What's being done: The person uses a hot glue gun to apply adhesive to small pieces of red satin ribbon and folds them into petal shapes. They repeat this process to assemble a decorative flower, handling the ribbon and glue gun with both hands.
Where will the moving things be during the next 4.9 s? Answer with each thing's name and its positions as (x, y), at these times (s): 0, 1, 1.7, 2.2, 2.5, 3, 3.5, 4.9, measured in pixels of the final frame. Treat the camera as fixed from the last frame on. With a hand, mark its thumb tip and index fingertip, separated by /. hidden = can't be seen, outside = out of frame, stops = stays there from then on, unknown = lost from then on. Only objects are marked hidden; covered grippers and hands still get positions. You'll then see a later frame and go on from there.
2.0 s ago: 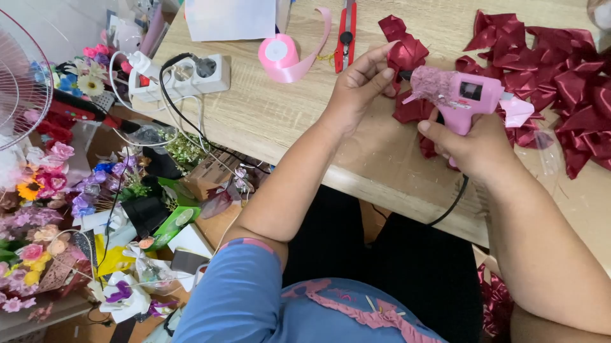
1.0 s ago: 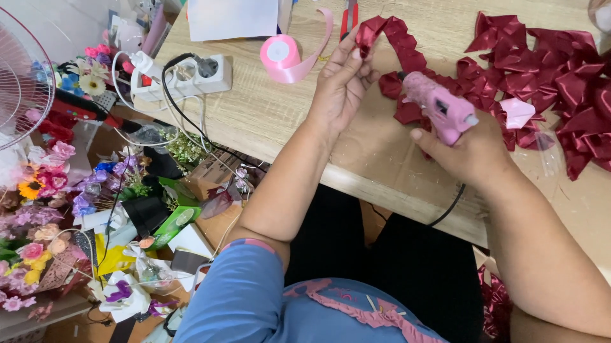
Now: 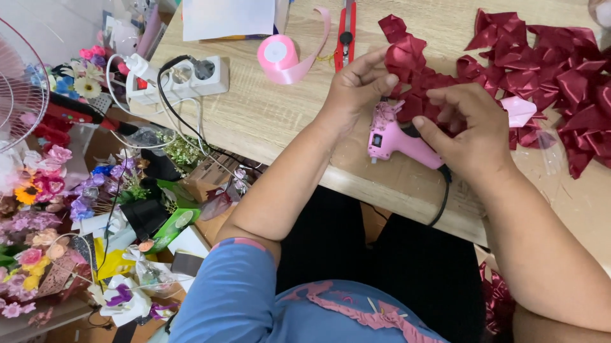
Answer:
red satin ribbon petal: (400, 60) (242, 196) (396, 298) (406, 313) (408, 299) (413, 284) (416, 289) (403, 245)
left hand: (394, 83)/(392, 49) (258, 208)/(248, 198) (399, 336)/(403, 322) outside/(402, 314) (384, 299)/(392, 294) (393, 283)/(396, 279) (398, 298)/(404, 270) (390, 246)/(394, 240)
right hand: (418, 119)/(428, 96) (513, 119)/(523, 111) (419, 320)/(428, 298) (429, 307)/(436, 304) (435, 326)/(457, 266) (438, 281)/(491, 254) (436, 283)/(490, 257) (415, 242)/(467, 203)

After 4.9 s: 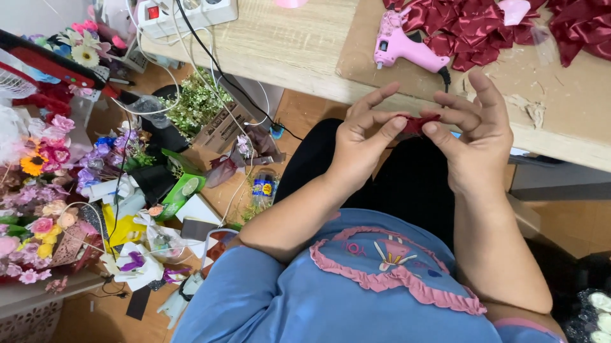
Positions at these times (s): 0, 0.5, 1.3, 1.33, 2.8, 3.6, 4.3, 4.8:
red satin ribbon petal: (415, 125) (413, 123) (419, 110) (426, 101) hidden hidden hidden hidden
left hand: (404, 122)/(408, 117) (400, 120)/(404, 116) (401, 114)/(402, 91) (395, 110)/(386, 77) (353, 41)/(323, 1) (347, 40)/outside (336, 38)/(314, 1) (417, 77)/(419, 71)
right hand: (426, 125)/(474, 75) (424, 127)/(477, 69) (437, 112)/(453, 90) (447, 102)/(464, 82) (466, 61)/(481, 28) outside outside (446, 83)/(434, 69)

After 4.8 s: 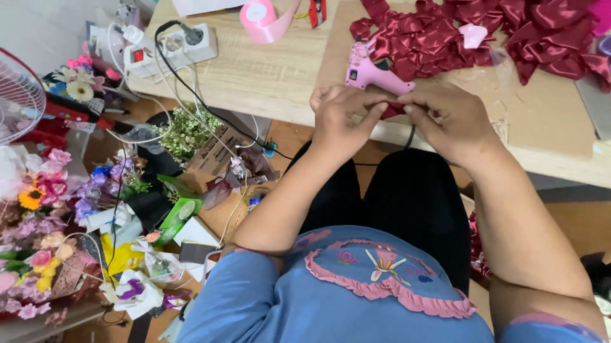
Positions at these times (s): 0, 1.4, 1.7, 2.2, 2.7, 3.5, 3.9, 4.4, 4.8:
pink hot glue gun: (370, 73) (451, 33) (524, 37) (596, 85) (599, 86) (594, 87) (587, 87) (477, 77) (415, 80)
red satin ribbon petal: (392, 109) (347, 88) (347, 88) (348, 88) (349, 89) (349, 89) (349, 89) (357, 91) (362, 95)
pile of folded red satin petals: (420, 40) (420, 40) (420, 40) (405, 24) (403, 31) (380, 4) (402, 20) (379, 43) (379, 43)
left hand: (385, 105)/(386, 100) (338, 81)/(342, 80) (367, 77)/(373, 57) (441, 84)/(457, 67) (429, 20)/(428, 13) (441, 52)/(464, 20) (398, 21)/(407, 2) (350, 107)/(353, 91) (356, 103)/(359, 86)
right hand: (412, 110)/(399, 98) (444, 59)/(443, 53) (511, 55)/(512, 37) (565, 100)/(559, 109) (568, 103)/(559, 109) (563, 106)/(552, 115) (540, 104)/(548, 116) (451, 101)/(458, 87) (408, 109)/(417, 109)

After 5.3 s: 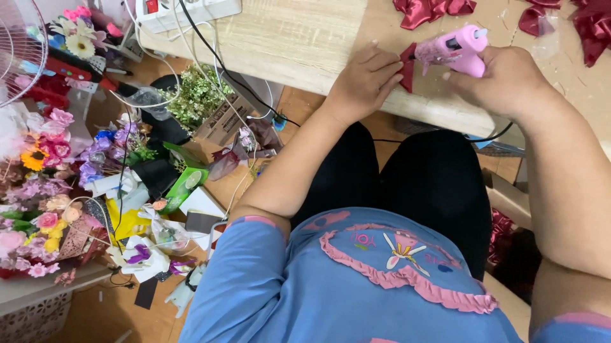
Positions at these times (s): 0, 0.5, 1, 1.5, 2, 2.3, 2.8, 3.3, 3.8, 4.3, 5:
pink hot glue gun: (455, 51) (450, 50) (449, 49) (455, 63) (451, 63) (451, 62) (494, 48) (503, 59) (503, 64) stops
red satin ribbon petal: (407, 68) (406, 68) (406, 70) (406, 67) (405, 68) (405, 69) (403, 68) (406, 71) (439, 112) (445, 125) (436, 138)
left hand: (402, 75)/(404, 64) (402, 76)/(405, 64) (402, 77)/(404, 66) (401, 76)/(404, 66) (401, 77)/(404, 65) (400, 77)/(402, 66) (398, 68)/(403, 48) (399, 68)/(401, 67) (431, 109)/(436, 99) (438, 123)/(446, 111) (445, 120)/(449, 132)
right hand: (448, 78)/(459, 77) (446, 76)/(461, 70) (443, 75)/(459, 72) (452, 90)/(471, 85) (445, 91)/(464, 80) (447, 90)/(464, 80) (491, 68)/(520, 34) (493, 78)/(522, 56) (466, 99)/(471, 93) (469, 106)/(476, 104) (469, 117)/(469, 121)

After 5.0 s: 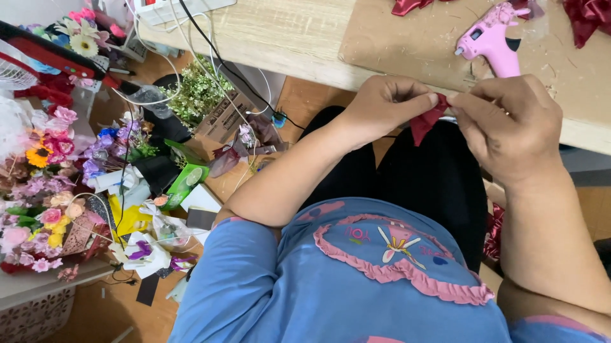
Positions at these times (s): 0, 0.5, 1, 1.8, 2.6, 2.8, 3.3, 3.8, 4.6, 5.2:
red satin ribbon petal: (427, 118) (426, 121) (434, 112) (423, 103) (432, 106) (435, 105) (437, 105) (437, 105) (426, 105) (437, 115)
left hand: (434, 98)/(438, 111) (433, 99)/(441, 106) (438, 105)/(448, 109) (421, 86)/(430, 89) (429, 101)/(442, 92) (432, 104)/(442, 95) (432, 105)/(445, 95) (431, 105)/(439, 97) (428, 108)/(432, 93) (423, 110)/(424, 108)
right hand: (459, 96)/(458, 99) (456, 97)/(451, 105) (459, 106)/(463, 90) (455, 121)/(465, 110) (432, 125)/(441, 121) (434, 120)/(443, 118) (433, 119)/(464, 98) (433, 121)/(466, 96) (431, 120)/(436, 125) (452, 110)/(473, 94)

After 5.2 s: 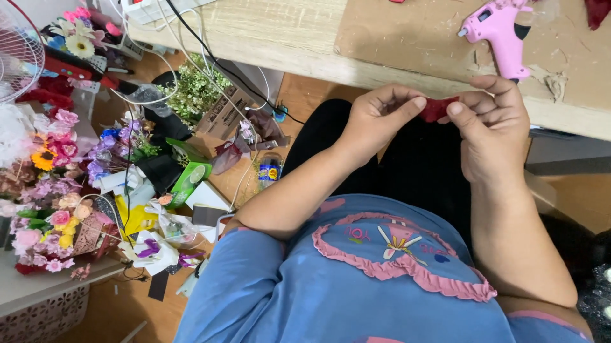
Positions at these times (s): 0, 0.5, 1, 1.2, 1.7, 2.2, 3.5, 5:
pink hot glue gun: (495, 28) (495, 28) (495, 28) (495, 28) (495, 28) (495, 28) (495, 28) (461, 40)
red satin ribbon petal: (437, 109) (444, 109) (445, 112) (455, 110) (456, 110) hidden outside outside
red satin ribbon petal: hidden hidden hidden hidden hidden hidden (474, 41) (408, 49)
left hand: (422, 104)/(423, 101) (429, 103)/(431, 102) (444, 96)/(448, 89) (452, 98)/(454, 93) (450, 101)/(450, 100) outside (456, 39)/(463, 32) (397, 55)/(403, 43)
right hand: (453, 103)/(476, 85) (466, 103)/(489, 81) (467, 101)/(505, 75) (476, 97)/(514, 71) (481, 96)/(512, 72) outside (476, 65)/(504, 35) (455, 74)/(461, 94)

